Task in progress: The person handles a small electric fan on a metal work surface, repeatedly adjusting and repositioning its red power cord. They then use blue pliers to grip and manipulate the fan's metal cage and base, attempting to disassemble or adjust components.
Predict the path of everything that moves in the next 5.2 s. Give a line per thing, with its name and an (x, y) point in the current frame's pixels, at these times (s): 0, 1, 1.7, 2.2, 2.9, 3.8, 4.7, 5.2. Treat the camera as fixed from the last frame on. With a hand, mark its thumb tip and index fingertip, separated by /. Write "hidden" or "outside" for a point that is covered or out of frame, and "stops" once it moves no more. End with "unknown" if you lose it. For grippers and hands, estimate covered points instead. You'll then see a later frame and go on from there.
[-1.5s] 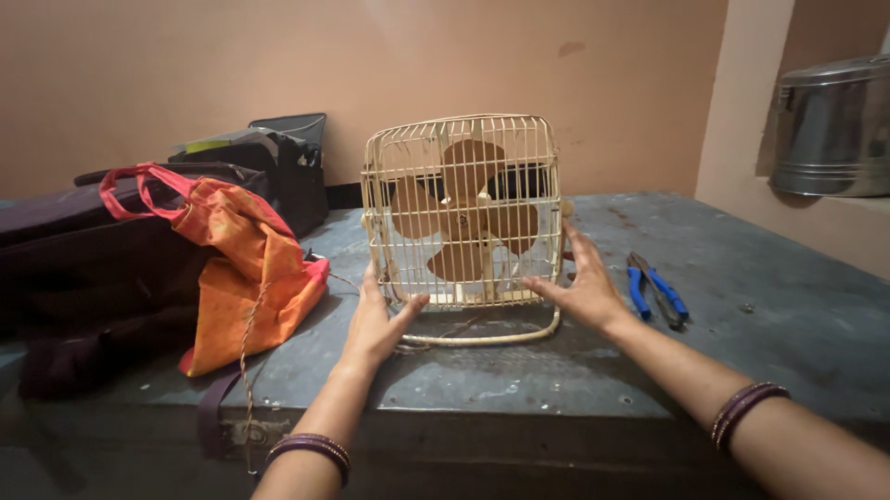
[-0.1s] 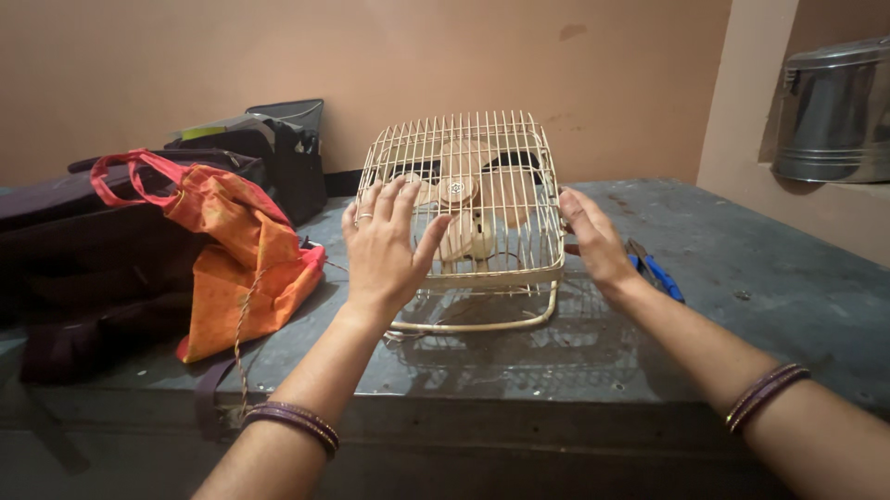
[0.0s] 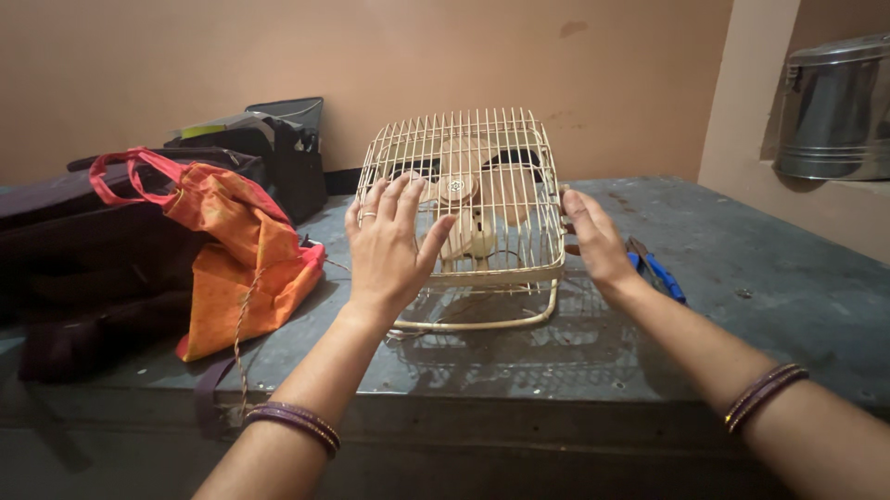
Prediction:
cream wire-cage table fan: (460, 211) (461, 207) (459, 204) (462, 205) (471, 204) (473, 198) (480, 200) (488, 197)
left hand: (449, 220)/(415, 180) (418, 253)/(337, 220) (403, 248)/(346, 245) (394, 237)/(361, 236) (432, 230)/(364, 214) (501, 259)/(419, 196) (493, 266)/(422, 195) (474, 273)/(412, 202)
right hand: (574, 194)/(554, 191) (552, 322)/(549, 297) (544, 322)/(551, 301) (530, 325)/(548, 297) (501, 323)/(540, 309) (533, 272)/(565, 269) (551, 269)/(561, 274) (538, 275)/(544, 284)

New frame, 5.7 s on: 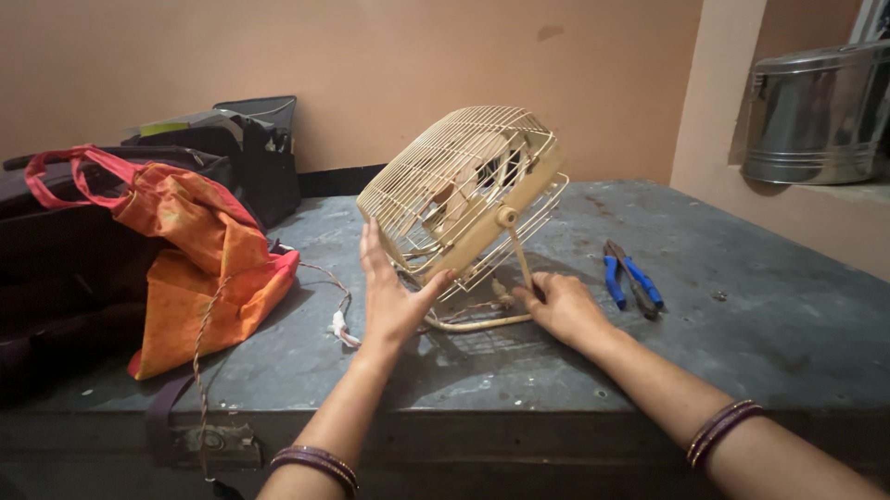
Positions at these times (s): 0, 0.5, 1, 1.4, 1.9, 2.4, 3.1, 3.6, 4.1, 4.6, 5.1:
blue-handled pliers: (627, 274) (627, 274) (615, 261) (614, 261) (612, 267) (621, 267) (621, 267) (621, 267) (614, 264) stops
dark-handled screwdriver: (640, 293) (640, 293) hidden hidden hidden hidden (654, 265) (649, 262) (626, 270) stops
left hand: (453, 275)/(367, 219) (469, 290)/(394, 222) (554, 309)/(548, 240) (608, 331)/(616, 284) (616, 322)/(601, 283) (616, 317)/(600, 282) (615, 317)/(594, 269) (614, 318)/(592, 269) (613, 318)/(591, 271) (609, 318)/(587, 271) (610, 319)/(584, 273)
right hand: (520, 292)/(528, 293) (547, 287)/(552, 273) (606, 292)/(612, 270) (618, 288)/(617, 270) (621, 288)/(614, 257) (658, 261)/(639, 236) (672, 281)/(673, 260) (661, 275)/(668, 269) (598, 290)/(636, 266) (601, 303)/(628, 268) (603, 295)/(630, 273)

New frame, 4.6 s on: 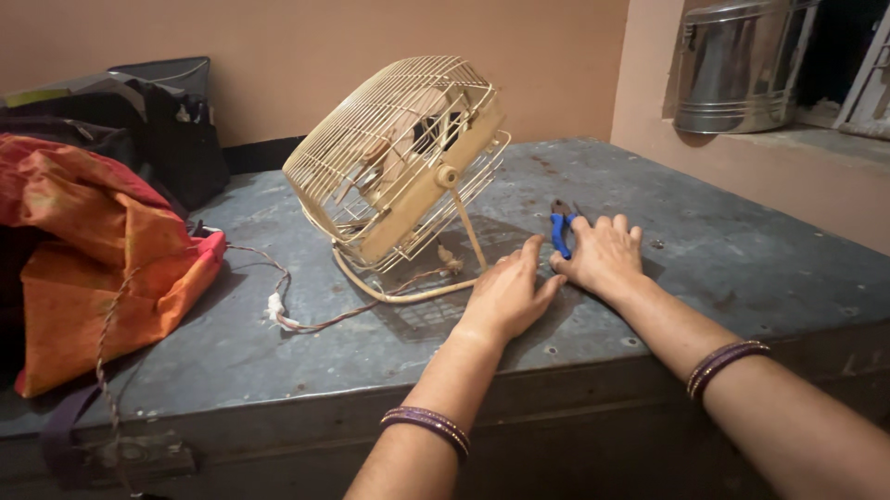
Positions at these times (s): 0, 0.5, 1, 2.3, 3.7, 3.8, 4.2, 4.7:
blue-handled pliers: (562, 226) (561, 227) (543, 219) (521, 165) (446, 188) (442, 185) (438, 170) (422, 163)
left hand: (562, 280)/(538, 234) (562, 280)/(535, 236) (557, 272)/(536, 231) (400, 239)/(361, 216) (411, 249)/(370, 230) stops
right hand: (553, 265)/(577, 228) (554, 256)/(579, 233) (536, 217)/(559, 221) (557, 225)/(561, 165) (531, 175)/(501, 153) (529, 163)/(499, 144) (510, 134)/(479, 127) (488, 134)/(463, 111)

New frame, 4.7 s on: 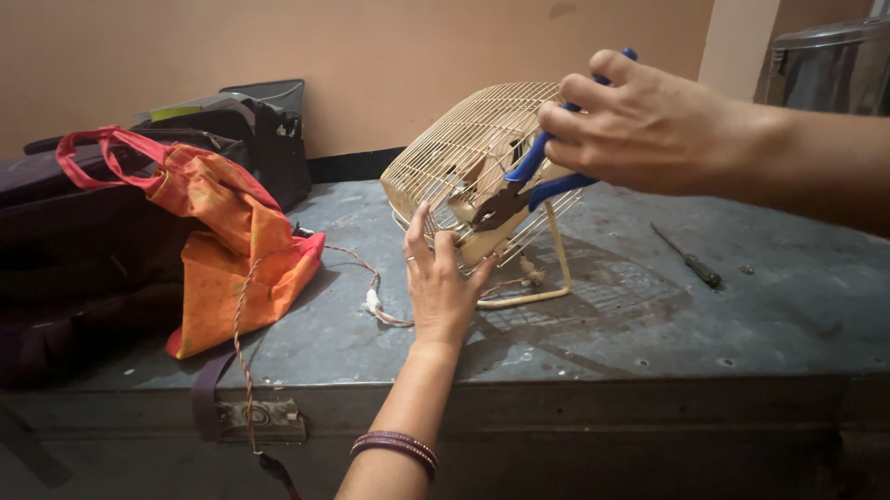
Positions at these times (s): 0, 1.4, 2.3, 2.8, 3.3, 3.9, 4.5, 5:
blue-handled pliers: (534, 182) (524, 170) (545, 160) (544, 165) (540, 170) (535, 178) (527, 198) (537, 200)
left hand: (495, 264)/(459, 240) (493, 263)/(455, 240) (485, 265)/(452, 238) (486, 260)/(453, 225) (486, 260)/(452, 225) (493, 225)/(477, 198) (486, 242)/(473, 220) (493, 250)/(475, 218)
right hand: (583, 154)/(558, 133) (561, 135)/(522, 119) (604, 122)/(576, 92) (606, 125)/(588, 111) (604, 127)/(589, 120) (595, 136)/(585, 128) (593, 172)/(602, 152) (588, 172)/(603, 148)

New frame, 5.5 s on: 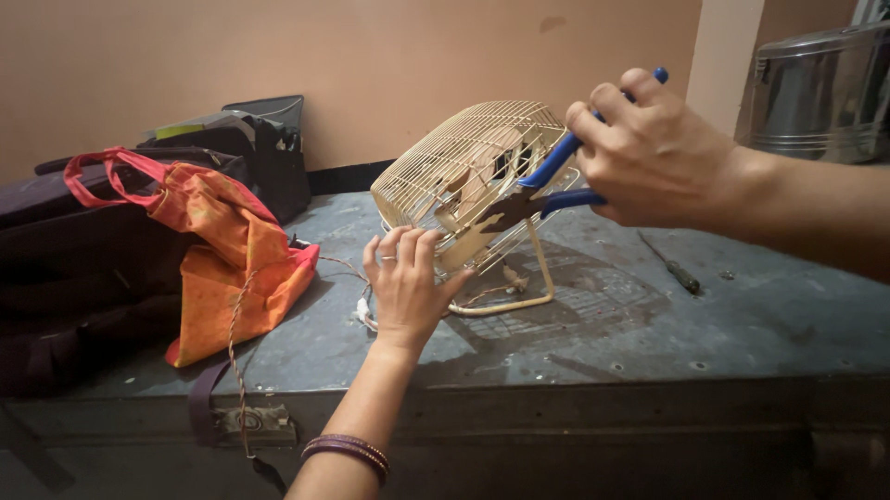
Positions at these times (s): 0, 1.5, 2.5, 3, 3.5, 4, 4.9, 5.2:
blue-handled pliers: (541, 192) (518, 184) (512, 181) (510, 178) (507, 172) (503, 169) (503, 172) (518, 178)
right hand: (589, 188)/(610, 139) (549, 157)/(532, 126) (543, 146)/(547, 123) (543, 140)/(543, 122) (535, 137)/(533, 115) (533, 127)/(527, 108) (555, 143)/(522, 118) (575, 153)/(537, 111)

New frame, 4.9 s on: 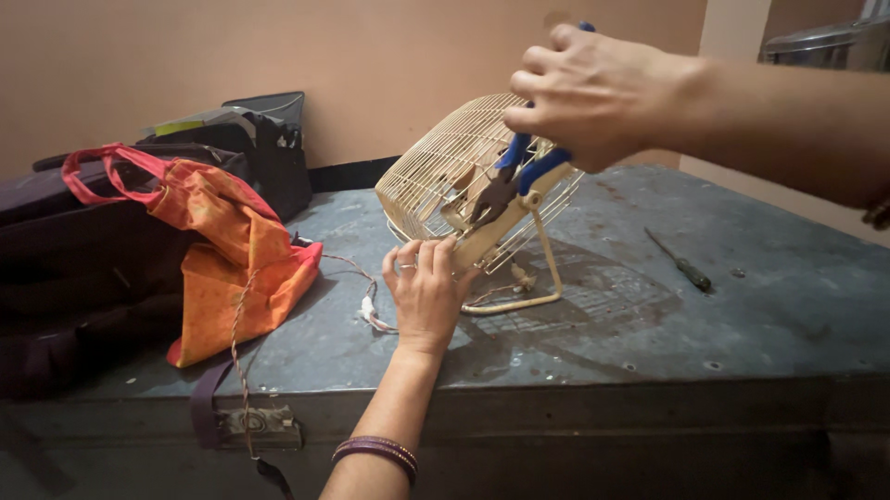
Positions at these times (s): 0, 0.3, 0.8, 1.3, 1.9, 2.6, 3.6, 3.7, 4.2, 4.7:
blue-handled pliers: (517, 171) (533, 177) (523, 182) (521, 181) (516, 175) (514, 174) (534, 176) stops
right hand: (572, 140)/(538, 115) (593, 151)/(554, 107) (581, 170)/(541, 117) (572, 143)/(537, 114) (575, 148)/(543, 122) (583, 149)/(552, 123) (595, 156)/(555, 109) (594, 158)/(557, 105) (589, 160)/(552, 106) (584, 159)/(553, 112)

